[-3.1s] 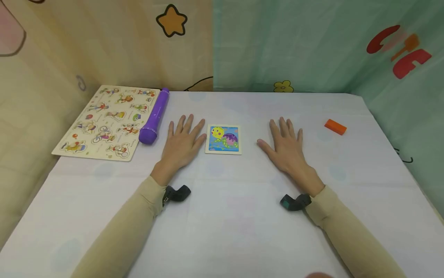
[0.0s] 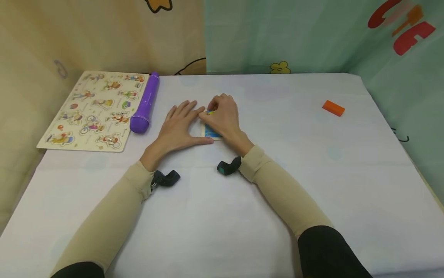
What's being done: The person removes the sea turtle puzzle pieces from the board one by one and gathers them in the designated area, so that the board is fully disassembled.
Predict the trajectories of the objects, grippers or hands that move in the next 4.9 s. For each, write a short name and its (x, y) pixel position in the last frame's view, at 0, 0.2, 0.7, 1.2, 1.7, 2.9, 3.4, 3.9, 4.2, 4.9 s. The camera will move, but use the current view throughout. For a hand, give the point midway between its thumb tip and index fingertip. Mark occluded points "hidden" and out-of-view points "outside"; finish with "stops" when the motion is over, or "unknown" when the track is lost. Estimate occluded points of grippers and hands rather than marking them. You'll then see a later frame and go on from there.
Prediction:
puzzle piece with yellow turtle head: (210, 113) (211, 112) (215, 119) (227, 101) (239, 97) (247, 101) stops
blue and yellow edge puzzle piece: hidden hidden (224, 119) (221, 119) (221, 119) (221, 119) (218, 119) (220, 118) (221, 115) (264, 102)
right hand: (204, 111) (206, 111) (211, 120) (228, 100) (241, 97) (244, 98) (216, 117) (217, 117) (220, 114) (267, 96)

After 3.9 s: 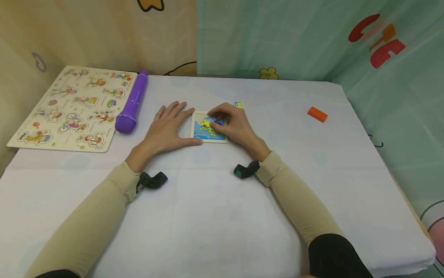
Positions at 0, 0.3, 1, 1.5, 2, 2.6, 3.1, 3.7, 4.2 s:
blue and yellow edge puzzle piece: (211, 120) (212, 117) (254, 106) stops
yellow, green and purple center puzzle piece: (209, 128) (209, 128) (209, 128) (209, 128) (209, 128) (209, 125) (209, 124) (247, 119) (253, 118)
right hand: (207, 119) (211, 116) (257, 100) (256, 105) (240, 104) (205, 121) (204, 120) (248, 110) (251, 115)

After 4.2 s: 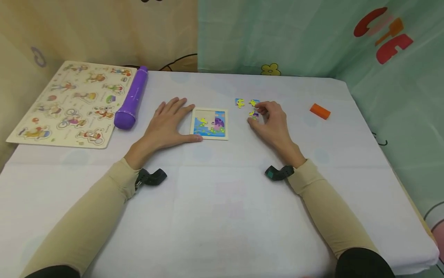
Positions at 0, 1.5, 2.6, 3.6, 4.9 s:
blue corner puzzle piece with purple patch: (221, 115) (220, 117) (218, 117) (252, 96) (271, 104)
right hand: (253, 112) (214, 120) (209, 117) (243, 93) (271, 102)

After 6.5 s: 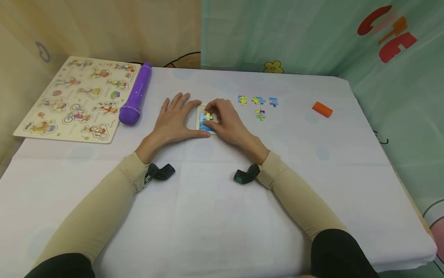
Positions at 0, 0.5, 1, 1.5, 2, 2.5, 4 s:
blue puzzle piece with yellow flipper: (207, 117) (214, 112) (245, 113) (245, 113) (245, 113) (245, 113) hidden
right hand: (203, 115) (215, 106) (247, 107) (246, 111) (245, 110) (247, 108) (213, 116)

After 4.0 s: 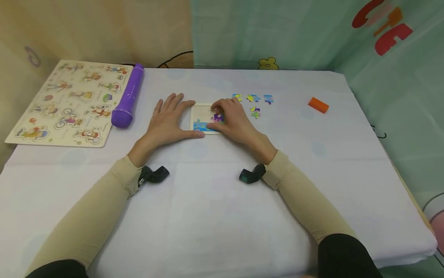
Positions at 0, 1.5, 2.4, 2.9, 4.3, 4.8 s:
purple turtle shell puzzle piece: (218, 117) (274, 111) stops
right hand: (207, 116) (274, 107) (273, 109) (273, 108) (200, 117) (195, 122)

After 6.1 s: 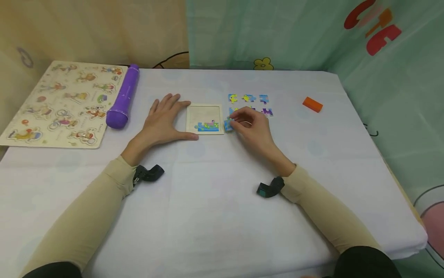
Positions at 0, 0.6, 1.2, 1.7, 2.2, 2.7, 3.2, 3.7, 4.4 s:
blue and green edge puzzle piece: (203, 127) (203, 127) (203, 127) (203, 127) (203, 127) (203, 127) (202, 127) (202, 126) (253, 129)
right hand: (229, 119) (240, 126) (239, 125) (239, 125) (234, 124) (205, 123) (203, 125) (203, 122) (253, 120)

